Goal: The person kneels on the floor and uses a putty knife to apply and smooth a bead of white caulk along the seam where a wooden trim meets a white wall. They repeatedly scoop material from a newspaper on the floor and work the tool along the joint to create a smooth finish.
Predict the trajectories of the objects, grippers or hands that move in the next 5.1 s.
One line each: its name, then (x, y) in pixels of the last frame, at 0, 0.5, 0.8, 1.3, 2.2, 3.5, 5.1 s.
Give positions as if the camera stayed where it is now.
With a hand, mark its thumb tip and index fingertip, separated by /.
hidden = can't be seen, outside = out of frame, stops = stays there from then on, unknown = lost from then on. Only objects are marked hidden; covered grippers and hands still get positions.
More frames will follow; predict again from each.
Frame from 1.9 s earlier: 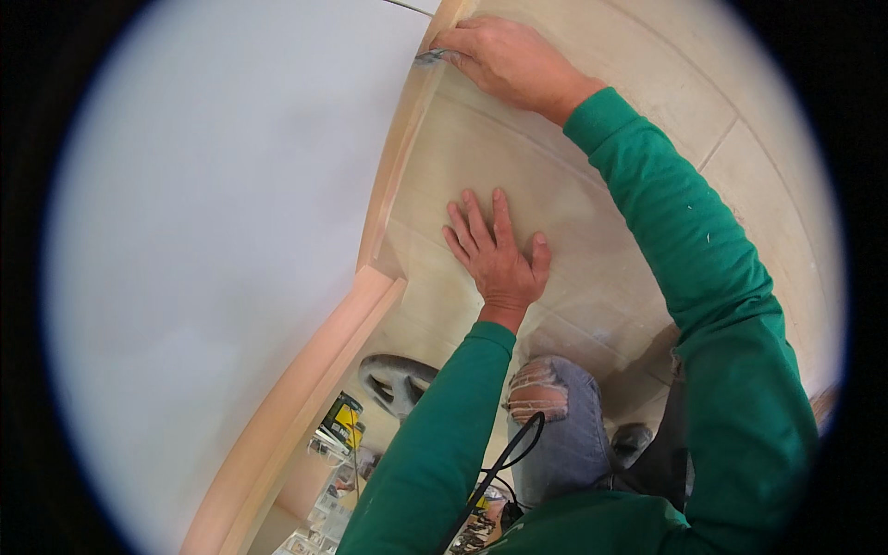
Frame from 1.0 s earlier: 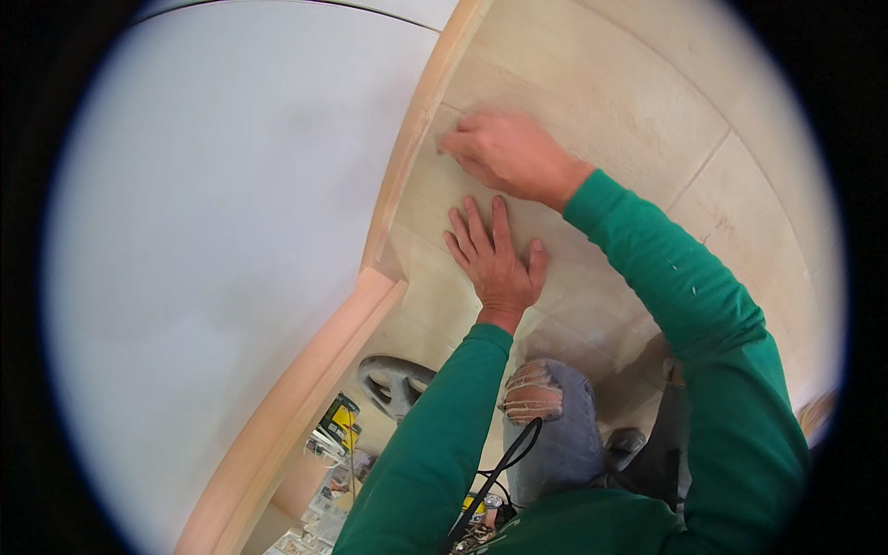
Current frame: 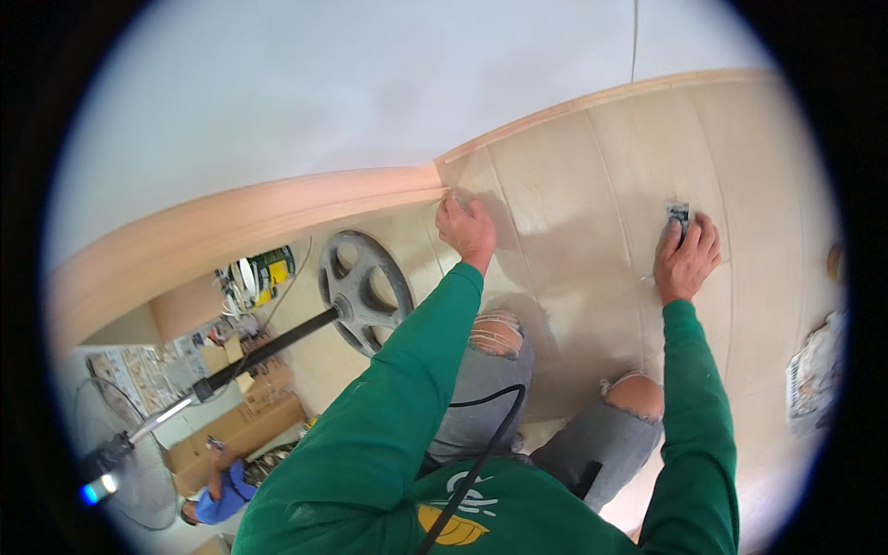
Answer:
metal putty knife with dark handle: (679, 216) (692, 212) (494, 177) (481, 165) (474, 163) (468, 164) (710, 232)
left hand: (472, 201)/(452, 193) (484, 211)/(446, 203) (487, 209)/(447, 201) (487, 211)/(450, 201) (495, 211)/(451, 201) (494, 211)/(452, 200) (428, 170)/(427, 162)
right hand: (678, 224)/(690, 222) (678, 219)/(688, 217) (498, 180)/(496, 189) (478, 168)/(474, 178) (473, 165)/(465, 174) (468, 164)/(458, 171) (709, 238)/(720, 229)

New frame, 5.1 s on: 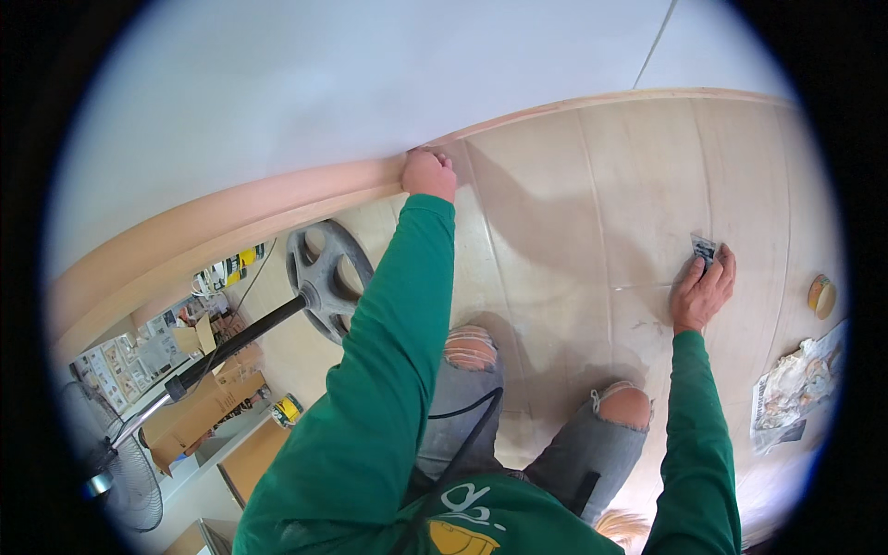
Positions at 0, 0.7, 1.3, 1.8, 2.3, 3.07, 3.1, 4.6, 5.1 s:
metal putty knife with dark handle: (703, 253) (712, 260) (711, 259) (710, 252) (710, 254) (703, 238) (704, 239) (716, 270) (716, 270)
strip of beige masking tape: (469, 130) (494, 128) (479, 135) (507, 125) (558, 123) (625, 427) (625, 437) outside (824, 458)
left hand: (424, 151)/(424, 142) (441, 148)/(441, 143) (457, 150)/(459, 150) (464, 137)/(462, 136) (493, 132)/(487, 124) (583, 419)/(587, 411) (589, 430)/(591, 424) outside/(711, 543) (568, 400)/(571, 375)
right hand: (701, 259)/(714, 251) (710, 268)/(722, 263) (709, 267)/(721, 262) (708, 261)/(719, 256) (708, 262)/(719, 259) (706, 257)/(718, 249) (706, 258)/(719, 248) outside (822, 463)/(822, 460)

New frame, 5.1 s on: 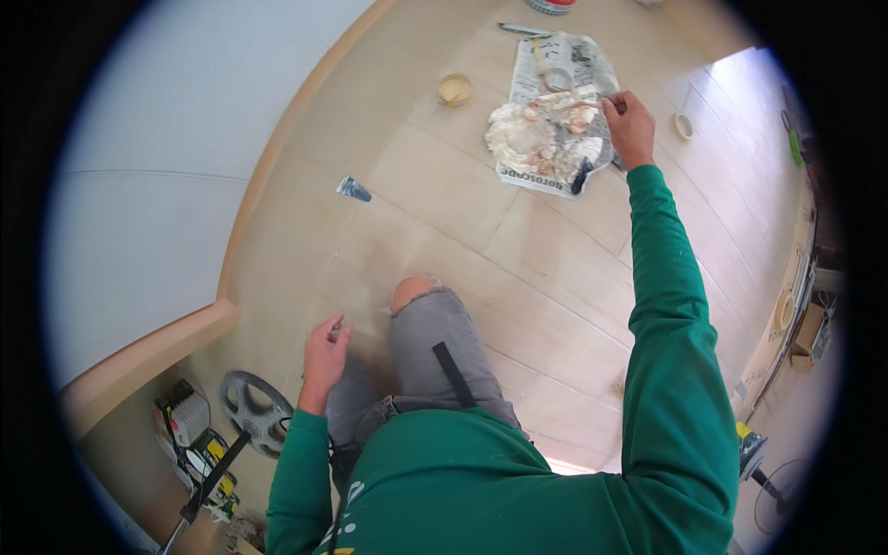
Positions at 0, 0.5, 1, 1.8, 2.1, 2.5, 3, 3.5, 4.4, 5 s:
metal putty knife with dark handle: (354, 189) (354, 189) (353, 185) (238, 282) (226, 291) (226, 285) (227, 286) (228, 282) (234, 262) (236, 256)
left hand: (347, 330)/(341, 318) (323, 371)/(313, 371) (285, 310)/(270, 331) (281, 309)/(265, 327) unknown
right hand: (604, 101)/(608, 102) (549, 158)/(562, 154) (389, 184)/(395, 164) (259, 254)/(254, 253) (238, 268)/(235, 270) (238, 268)/(231, 270) (237, 264)/(232, 268) (240, 256)/(236, 260) (245, 234)/(242, 238) (248, 227)/(245, 230)

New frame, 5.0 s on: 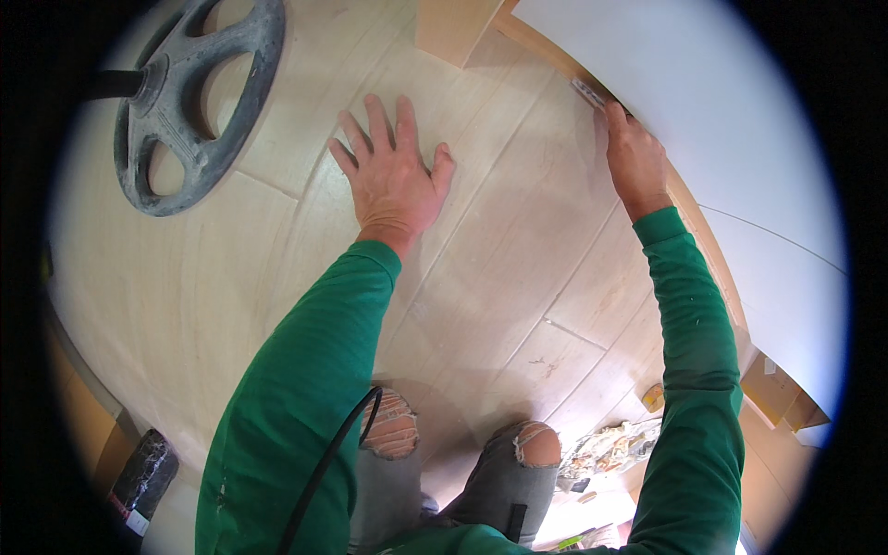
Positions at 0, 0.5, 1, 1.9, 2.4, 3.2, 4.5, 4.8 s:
metal putty knife with dark handle: (590, 94) (609, 113) (537, 63) (520, 37) (525, 37) (542, 55) (518, 63) (507, 43)
right hand: (617, 128)/(612, 115) (638, 148)/(630, 134) (570, 95)/(566, 81) (549, 67)/(545, 56) (556, 73)/(551, 59) (570, 89)/(565, 73) (544, 96)/(540, 81) (533, 76)/(533, 68)

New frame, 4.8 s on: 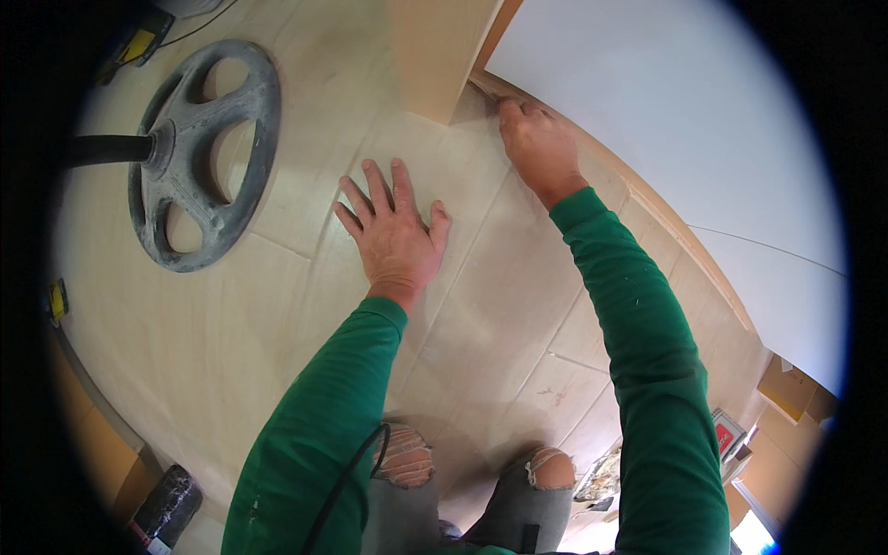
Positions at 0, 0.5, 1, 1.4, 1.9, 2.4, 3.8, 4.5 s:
metal putty knife with dark handle: (487, 93) (497, 81) (539, 109) (501, 117) (488, 139) (612, 179) (564, 120) (573, 154)
right hand: (515, 123)/(514, 115) (521, 109)/(517, 100) (573, 133)/(568, 122) (526, 131)/(527, 120) (515, 137)/(512, 128) (619, 197)/(623, 188) (590, 140)/(590, 136) (578, 181)/(586, 178)

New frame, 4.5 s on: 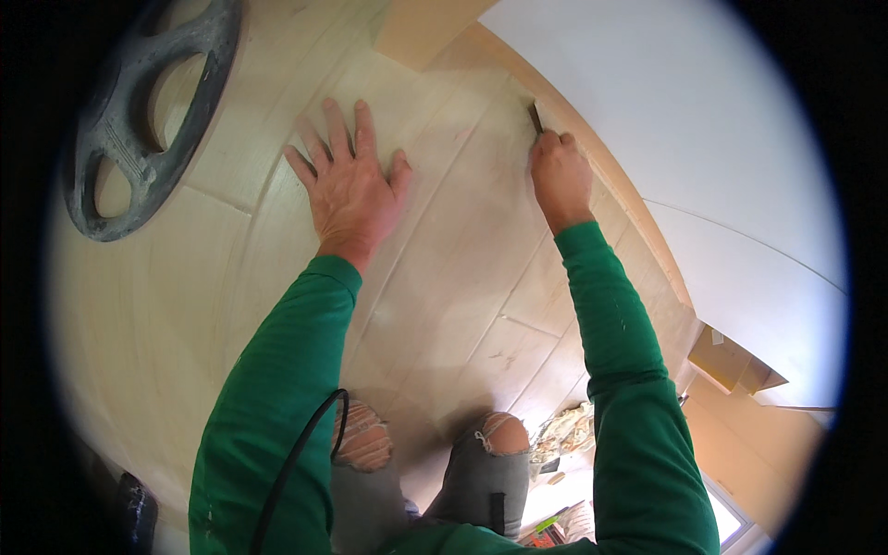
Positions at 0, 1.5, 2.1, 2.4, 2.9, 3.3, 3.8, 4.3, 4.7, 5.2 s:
metal putty knife with dark handle: (536, 118) (572, 118) (594, 145) (604, 158) (615, 172) (625, 186) (636, 206) (648, 224) (658, 240) (579, 133)
left hand: (395, 155)/(358, 103) (396, 148)/(352, 101) (391, 152)/(348, 103) (390, 155)/(348, 103) (385, 155)/(342, 101) (379, 143)/(346, 92) (371, 139)/(341, 86) (364, 139)/(333, 84) (365, 138)/(336, 84) (374, 142)/(342, 90)
right hand: (537, 145)/(545, 143) (597, 143)/(594, 138) (617, 172)/(613, 167) (623, 185)/(621, 177) (633, 197)/(630, 190) (640, 212)/(638, 203) (650, 229)/(648, 218) (659, 247)/(658, 238) (667, 259)/(666, 252) (600, 164)/(597, 154)

